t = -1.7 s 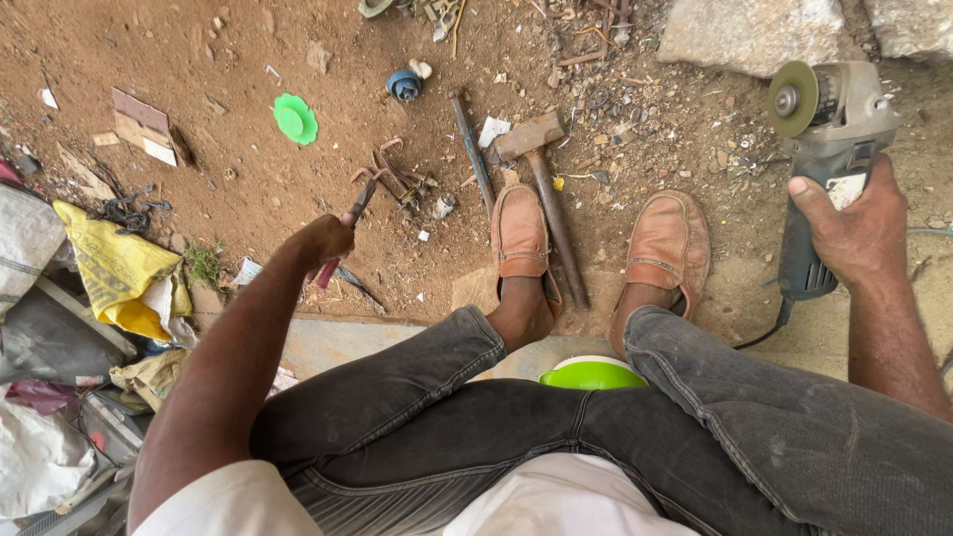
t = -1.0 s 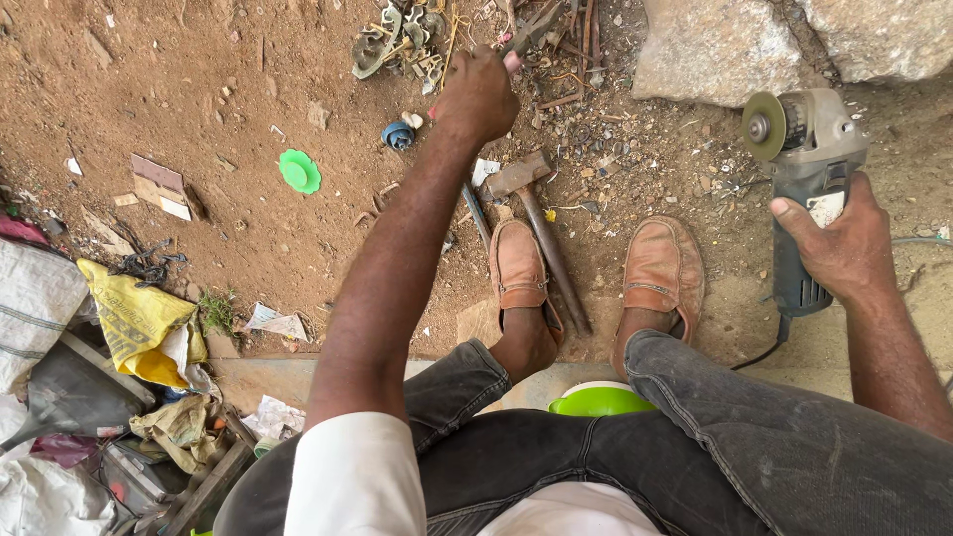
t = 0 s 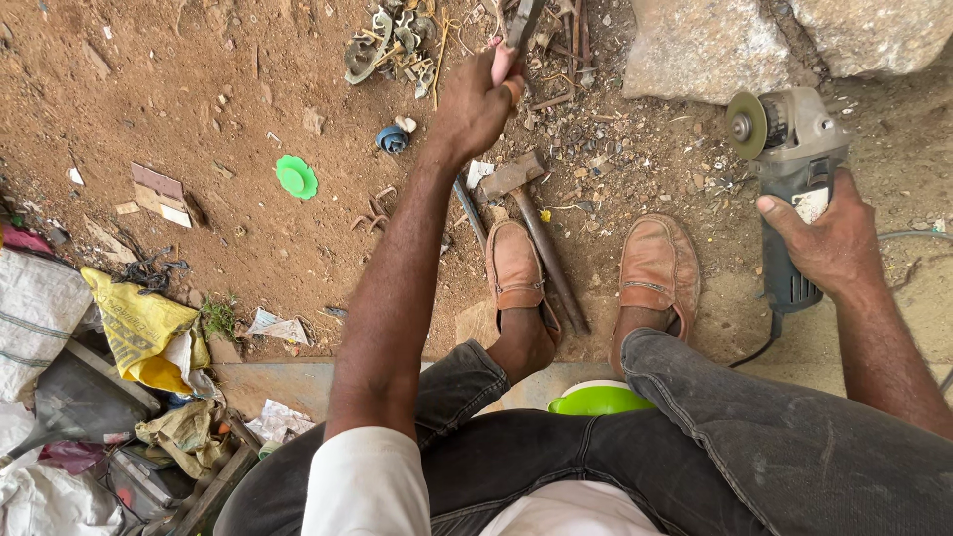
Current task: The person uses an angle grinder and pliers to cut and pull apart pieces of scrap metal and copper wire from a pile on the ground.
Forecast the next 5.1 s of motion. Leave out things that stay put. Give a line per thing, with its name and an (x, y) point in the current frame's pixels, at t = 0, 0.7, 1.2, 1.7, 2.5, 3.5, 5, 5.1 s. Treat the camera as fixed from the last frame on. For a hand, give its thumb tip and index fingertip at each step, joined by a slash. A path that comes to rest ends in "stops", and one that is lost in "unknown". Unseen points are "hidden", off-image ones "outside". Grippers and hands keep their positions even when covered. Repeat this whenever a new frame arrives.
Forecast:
grey angle grinder: (797, 185) (791, 184) (792, 187) (796, 188) (792, 190) (793, 196) (811, 197) (811, 196)
pliers with pink-red handles: (511, 45) (497, 97) (483, 74) (488, 81) (555, 82) (554, 67) (611, 98) (611, 97)
left hand: (512, 82)/(513, 83) (500, 136)/(498, 112) (476, 113)/(474, 92) (465, 104)/(459, 87) (560, 111)/(571, 97) (565, 88)/(575, 73) (625, 130)/(622, 100) (624, 131)/(618, 99)
right hand: (763, 202)/(812, 181) (761, 204)/(807, 181) (762, 207)/(809, 184) (767, 205)/(808, 185) (763, 211)/(816, 182) (761, 214)/(808, 188) (782, 210)/(825, 186) (781, 211)/(822, 188)

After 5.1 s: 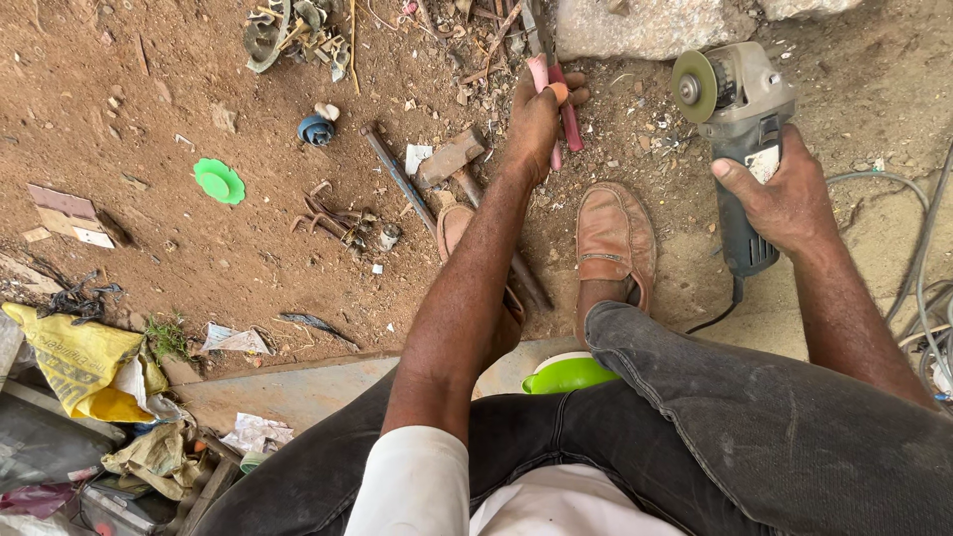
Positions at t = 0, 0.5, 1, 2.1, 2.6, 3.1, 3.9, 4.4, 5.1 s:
grey angle grinder: (746, 146) (760, 133) (736, 100) (727, 92) (726, 89) (725, 97) (722, 110) (717, 96) (713, 96)
pliers with pink-red handles: (541, 60) (572, 74) (569, 79) (573, 77) (575, 73) (578, 71) (585, 64) stops
rusty U-shaped metal rod: hidden (642, 28) (650, 46) hidden hidden hidden hidden hidden hidden
left hand: (558, 95)/(548, 60) (593, 114)/(574, 96) (591, 103)/(578, 96) (595, 106)/(574, 92) (594, 99)/(572, 84) (592, 95)/(572, 86) (598, 96)/(567, 77) stops
right hand: (719, 165)/(755, 136) (730, 155)/(772, 124) (703, 125)/(754, 84) (697, 123)/(742, 79) (699, 120)/(746, 77) (694, 124)/(748, 80) (686, 134)/(750, 97) (680, 117)/(746, 81) (682, 124)/(737, 84)

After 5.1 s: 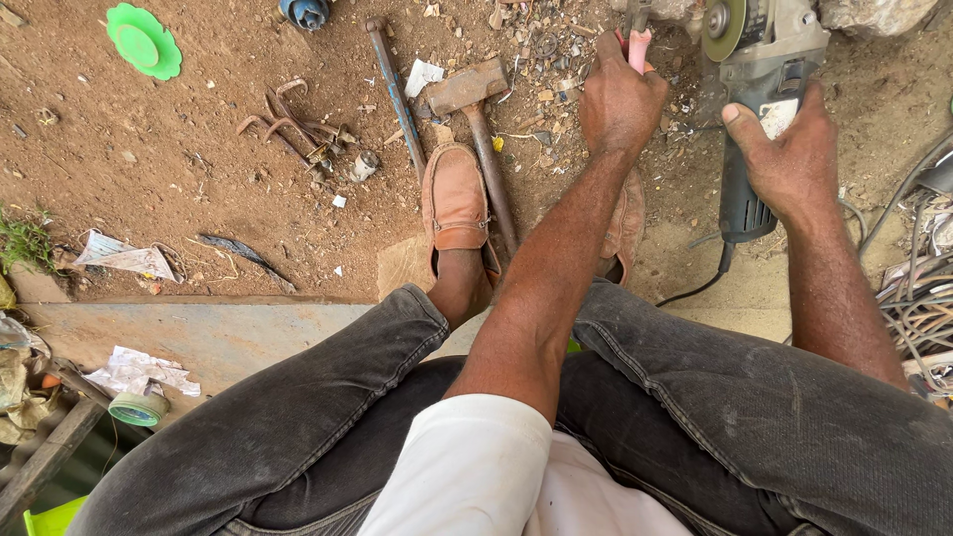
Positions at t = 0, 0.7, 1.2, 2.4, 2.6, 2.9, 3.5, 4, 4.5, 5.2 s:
grey angle grinder: (764, 95) (763, 89) (757, 96) (751, 102) (756, 93) (760, 83) (778, 132) (756, 124) (756, 113) (756, 113)
rusty U-shaped metal rod: hidden hidden hidden outside outside outside outside (690, 2) (688, 8) outside
right hand: (733, 115)/(783, 90) (732, 106)/(784, 80) (729, 118)/(781, 94) (723, 126)/(777, 104) (729, 116)/(797, 87) (731, 107)/(786, 81) (754, 146)/(788, 126) (726, 137)/(764, 122) (726, 126)/(766, 110) (728, 129)/(770, 114)

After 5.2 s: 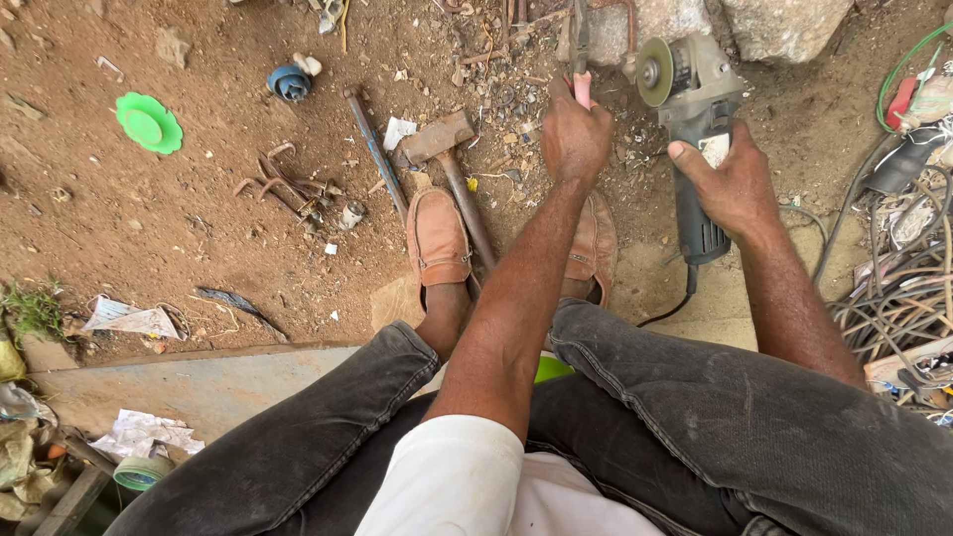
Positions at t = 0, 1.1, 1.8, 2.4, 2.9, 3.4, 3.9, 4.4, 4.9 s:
grey angle grinder: (700, 128) (747, 136) (743, 139) (738, 142) (732, 146) (730, 148) stops
pliers with pink-red handles: (581, 74) (552, 63) (544, 33) (535, 141) (562, 132) (486, 6) (522, 117) (537, 138) (529, 126)
rusty U-shaped metal rod: (625, 6) (587, 15) (587, 64) (573, 42) (573, 42) (591, 62) (597, 61) (582, 62) (584, 66)
left hand: (588, 107)/(566, 86) (534, 89)/(521, 34) (503, 70)/(562, 28) (520, 183)/(526, 153) (551, 169)/(531, 141) (470, 78)/(495, 13) (506, 165)/(509, 122) (547, 180)/(547, 161) (545, 162)/(541, 149)
right hand: (675, 146)/(715, 127) (732, 145)/(749, 130) (728, 146)/(749, 129) (722, 149)/(741, 126) (717, 151)/(735, 136) (716, 152)/(733, 137) stops

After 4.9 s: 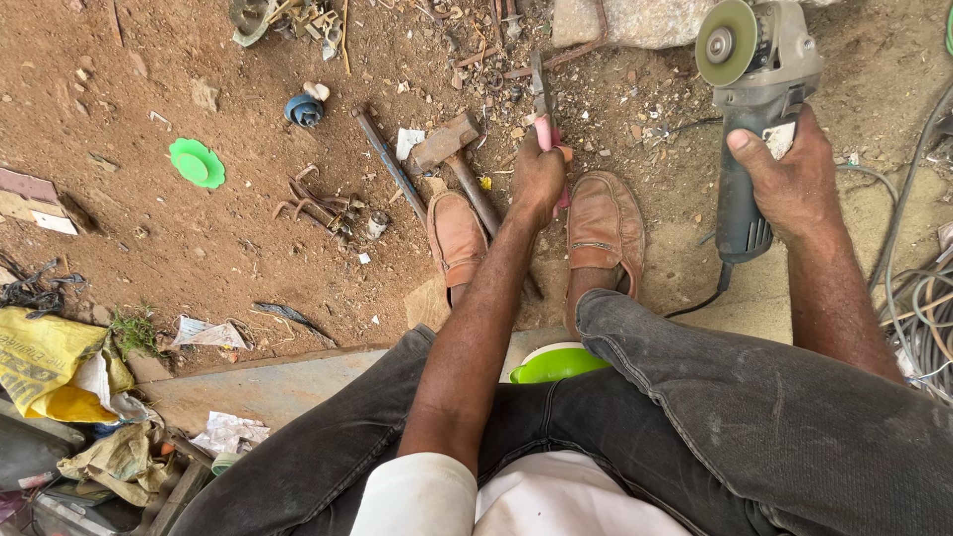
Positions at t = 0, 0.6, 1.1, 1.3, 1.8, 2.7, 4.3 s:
grey angle grinder: (756, 122) (749, 122) (751, 123) (754, 125) (757, 122) (758, 124) (738, 127)
pliers with pink-red handles: (543, 118) outside (554, 8) (561, 1) (537, 119) (533, 89) (558, 34)
rusty U-shaped metal rod: (599, 43) (573, 32) (579, 27) (572, 26) (576, 34) (577, 39) hidden
left hand: (563, 154)/(559, 139) (497, 34)/(490, 9) (532, 51)/(521, 3) (525, 41)/outside (524, 161)/(524, 132) (517, 134)/(507, 100) (535, 80)/(523, 38)
right hand: (737, 133)/(764, 108) (730, 135)/(755, 107) (733, 134)/(758, 109) (735, 137)/(761, 112) (737, 136)/(758, 108) (735, 138)/(759, 111) (718, 148)/(760, 110)

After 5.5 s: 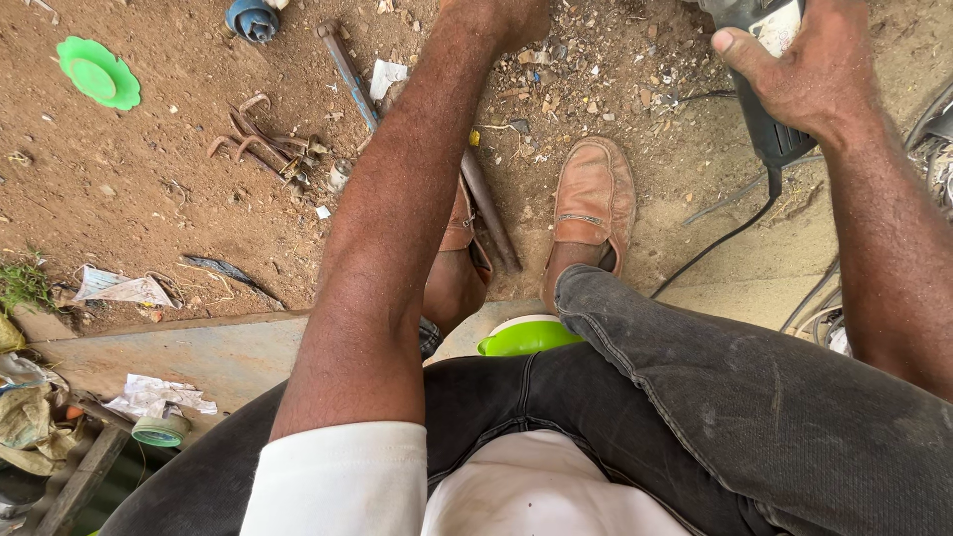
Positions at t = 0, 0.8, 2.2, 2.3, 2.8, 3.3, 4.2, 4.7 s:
right hand: (728, 57)/outside (742, 72)/(800, 18) (731, 68)/(795, 15) (732, 70)/(796, 19) (727, 82)/(794, 27) (721, 71)/(794, 19) (730, 80)/(805, 20) (729, 66)/(793, 20)

